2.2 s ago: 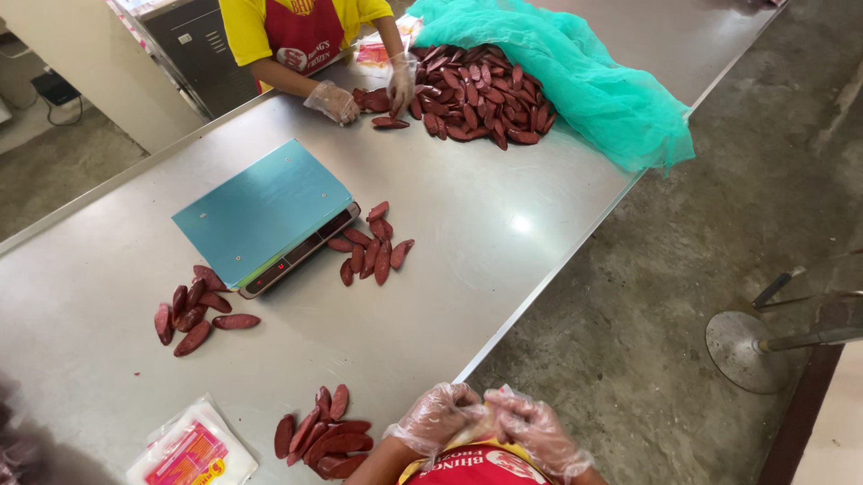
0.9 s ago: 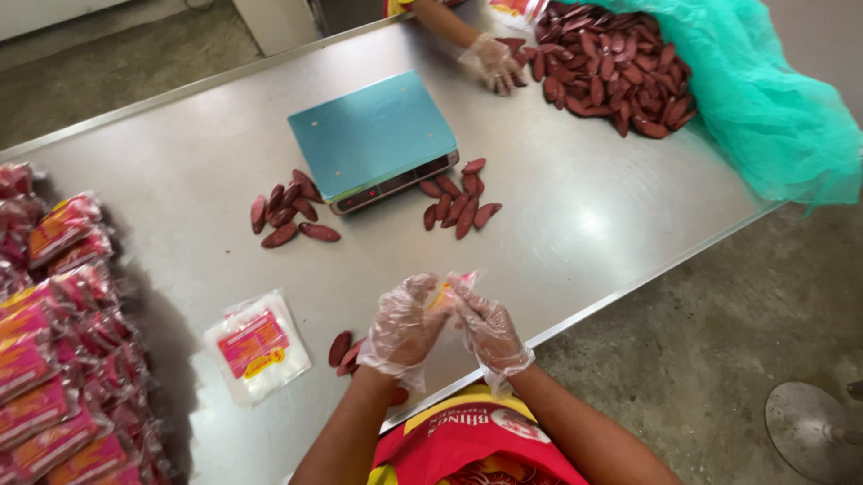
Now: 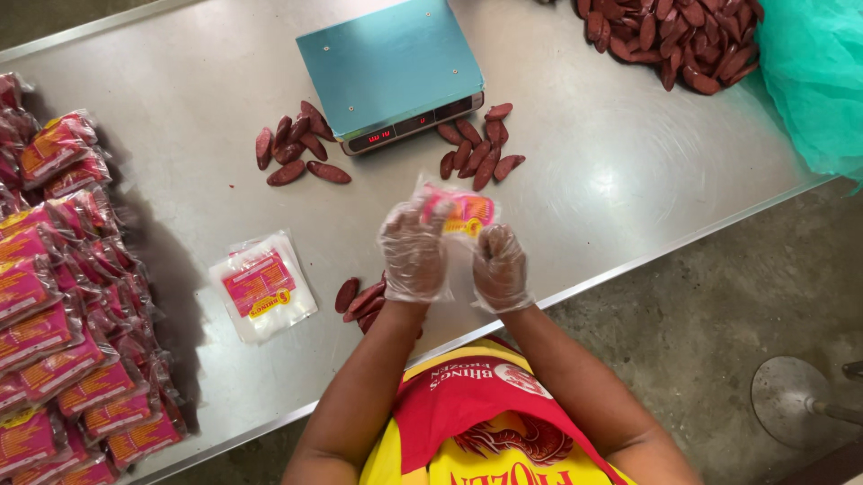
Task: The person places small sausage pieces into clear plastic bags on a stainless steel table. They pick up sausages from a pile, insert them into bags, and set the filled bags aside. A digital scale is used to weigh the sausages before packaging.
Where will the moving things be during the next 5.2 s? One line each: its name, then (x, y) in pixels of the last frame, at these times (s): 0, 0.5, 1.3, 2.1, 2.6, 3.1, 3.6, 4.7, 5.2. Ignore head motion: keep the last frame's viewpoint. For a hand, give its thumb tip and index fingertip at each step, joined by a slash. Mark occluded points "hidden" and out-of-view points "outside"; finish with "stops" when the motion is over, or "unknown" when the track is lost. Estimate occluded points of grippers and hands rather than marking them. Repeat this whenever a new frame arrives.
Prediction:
clear plastic bag with pink and yellow label: (457, 216) (446, 246) (491, 242) (471, 256) (468, 253) (462, 262) (467, 258) (456, 267) (458, 263)
red sausage slice: hidden hidden (404, 324) (459, 304) hidden hidden hidden hidden hidden
long red sausage slice: hidden hidden hidden (385, 298) (385, 298) (378, 308) (460, 299) hidden hidden
red sausage slice: hidden hidden hidden (373, 313) (373, 313) (373, 313) (373, 313) (350, 308) (449, 302)
left hand: (426, 227)/(445, 196) (428, 249)/(441, 233) (403, 340)/(409, 315) (461, 310)/(454, 301) (445, 274)/(436, 271) (375, 313)/(371, 301) (458, 313)/(455, 303) (353, 315)/(343, 313) (445, 311)/(448, 301)
right hand: (491, 238)/(493, 245) (460, 244)/(447, 235) (503, 253)/(487, 243) (473, 276)/(455, 260) (461, 282)/(450, 266) (468, 276)/(449, 256) (475, 274)/(460, 249) (474, 284)/(449, 256) (476, 286)/(451, 258)

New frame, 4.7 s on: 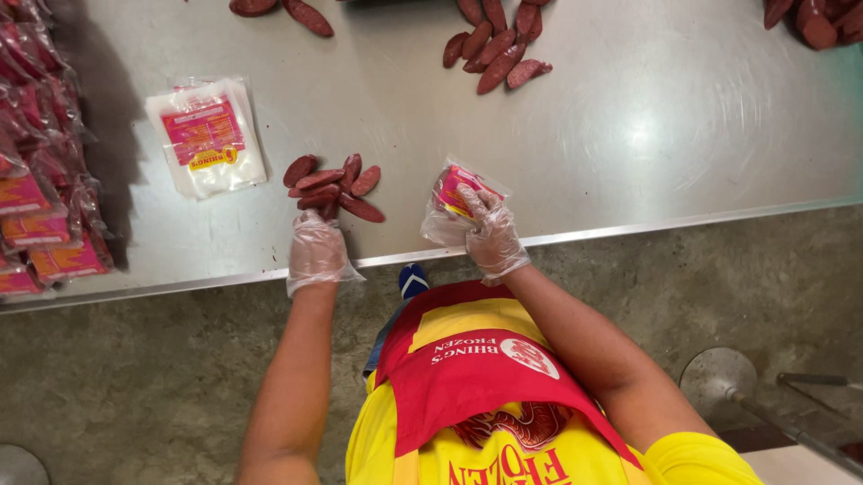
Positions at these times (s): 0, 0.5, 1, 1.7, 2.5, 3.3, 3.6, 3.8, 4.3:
clear plastic bag with pink and yellow label: (462, 202) (467, 198) (471, 195) (465, 196) (459, 209) (461, 199) (455, 194) (444, 216) (450, 196)
red sausage slice: (328, 212) (442, 238) (457, 225) hidden hidden hidden hidden hidden hidden
small red sausage slice: (333, 224) (333, 224) (333, 224) (333, 224) (305, 239) hidden hidden hidden hidden
red sausage slice: (317, 199) (317, 199) (317, 199) (317, 199) (317, 199) (317, 199) (317, 199) (317, 199) (305, 228)
left hand: (330, 220)/(319, 214) (435, 247)/(440, 236) (451, 237)/(446, 225) (466, 229)/(466, 228) (322, 234)/(313, 245) (446, 246)/(441, 242) (438, 221)/(438, 213) (424, 232)/(425, 223) (335, 250)/(326, 238)
right hand: (476, 225)/(458, 188) (477, 229)/(461, 192) (477, 231)/(468, 195) (467, 243)/(451, 211) (475, 216)/(470, 208) (436, 217)/(412, 203) (423, 234)/(397, 214) (429, 196)/(415, 181) (445, 234)/(441, 197)

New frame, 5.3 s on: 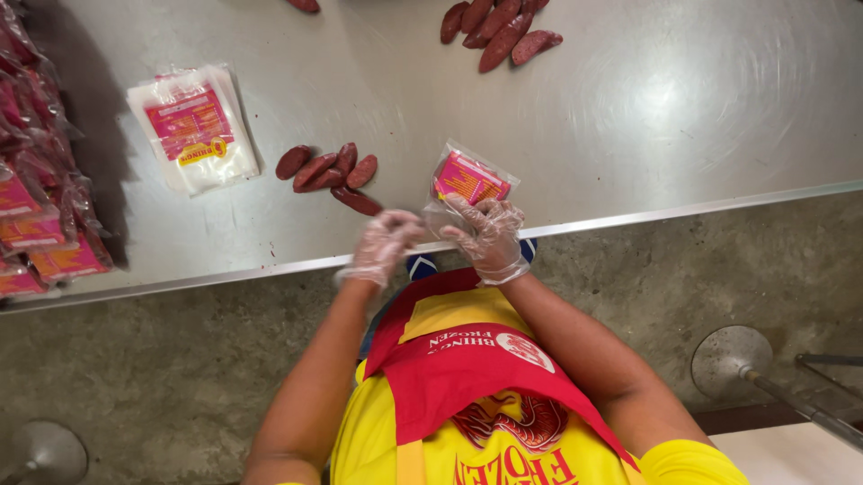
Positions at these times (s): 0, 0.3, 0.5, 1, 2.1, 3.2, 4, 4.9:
clear plastic bag with pink and yellow label: (469, 186) (485, 188) (491, 187) (492, 187) (493, 185) (494, 193) stops
pale red sausage slice: (361, 171) (361, 171) (414, 182) (435, 211) (465, 229) hidden hidden hidden
oval dark red sausage slice: (293, 162) (293, 162) (293, 162) (293, 162) (293, 162) (321, 162) (435, 235) hidden
left hand: (417, 223)/(416, 217) (376, 185)/(372, 167) (393, 187)/(401, 183) (419, 223)/(409, 213) (456, 221)/(444, 223) (317, 168)/(323, 141) (436, 233)/(437, 228) (433, 211)/(437, 211)
right hand: (446, 231)/(452, 198) (482, 217)/(483, 183) (482, 211)/(490, 185) (480, 213)/(483, 186) (466, 220)/(467, 194) (486, 223)/(472, 192) (490, 236)/(494, 213) (489, 240)/(488, 224)

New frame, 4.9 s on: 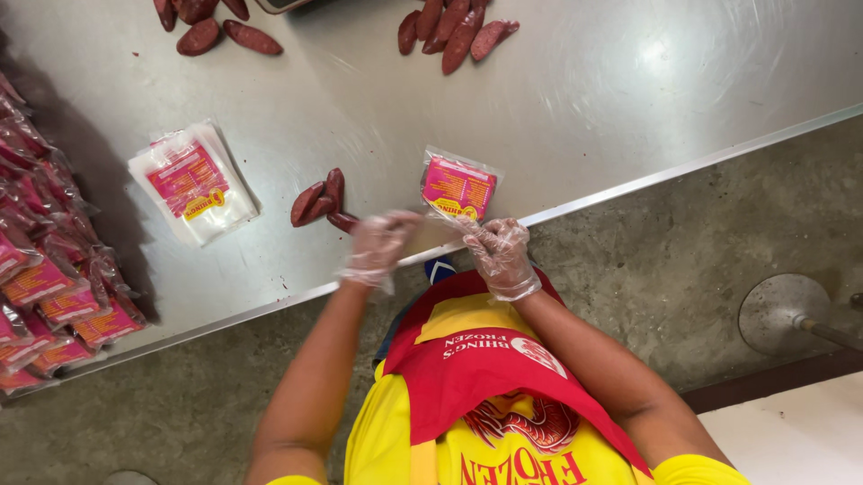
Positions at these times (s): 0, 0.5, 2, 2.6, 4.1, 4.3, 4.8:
long red sausage slice: (345, 222) (345, 222) (345, 222) (380, 235) hidden hidden hidden
narrow red sausage slice: (334, 189) (334, 189) (334, 189) (334, 189) (345, 193) (385, 209) hidden
left hand: (411, 221)/(416, 220) (322, 210)/(315, 192) (453, 230)/(460, 218) (373, 238)/(382, 220) (349, 212)/(340, 182) (377, 221)/(381, 223) (445, 235)/(449, 218)
right hand: (468, 240)/(463, 225) (460, 238)/(466, 206) (459, 234)/(448, 211) (469, 229)/(463, 194) (460, 232)/(465, 200) (456, 222)/(442, 197) (436, 231)/(424, 204)

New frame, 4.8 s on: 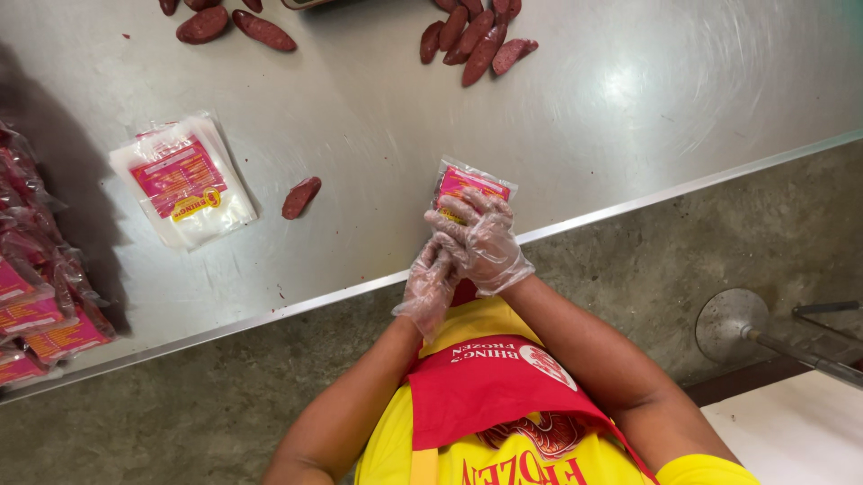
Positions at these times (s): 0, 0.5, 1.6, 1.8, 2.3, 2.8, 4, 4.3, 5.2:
clear plastic bag with pink and yellow label: (472, 193) (469, 200) (464, 209) (464, 210) (474, 207) (462, 213) (469, 214) (464, 215) (461, 220)
red sausage slice: (301, 197) (301, 197) (300, 200) (302, 192) (437, 264) hidden hidden hidden hidden
left hand: (447, 249)/(450, 232) (438, 224)/(447, 221) (307, 217)/(299, 187) (306, 201)/(295, 179) (429, 276)/(430, 256) (447, 257)/(456, 247) (421, 246)/(407, 232) (446, 240)/(447, 213) (443, 231)/(450, 215)
right hand: (442, 246)/(432, 218) (444, 244)/(433, 222) (467, 250)/(496, 215) (475, 253)/(498, 218) (473, 256)/(480, 236) (473, 266)/(473, 246) (461, 253)/(490, 213) (467, 250)/(487, 216) (487, 233)/(488, 205)

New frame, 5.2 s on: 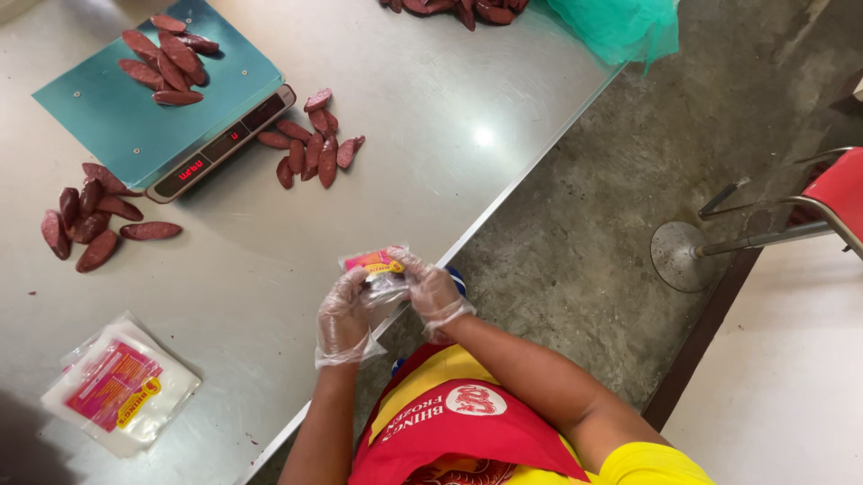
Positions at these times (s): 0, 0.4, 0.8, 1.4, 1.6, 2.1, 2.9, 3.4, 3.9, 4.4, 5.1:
clear plastic bag with pink and yellow label: (378, 273) (403, 281) (386, 286) (379, 347) (367, 338) (351, 312) (345, 344) (337, 342) (251, 364) outside hidden
left hand: (368, 290)/(366, 274) (406, 295)/(385, 289) (373, 276)/(380, 279) (343, 374)/(345, 321) (332, 313)/(361, 316) (339, 313)/(336, 302) (343, 361)/(326, 335) (333, 348)/(324, 340) (227, 378)/(245, 362) outside outside
right hand: (406, 272)/(393, 251) (416, 263)/(402, 256) (406, 255)/(394, 255) (381, 298)/(361, 314) (384, 289)/(355, 316) (360, 298)/(356, 289) (342, 339)/(328, 320) (341, 358)/(308, 340) (268, 305)/(265, 310) (191, 310)/(173, 302) (194, 308)/(173, 298)

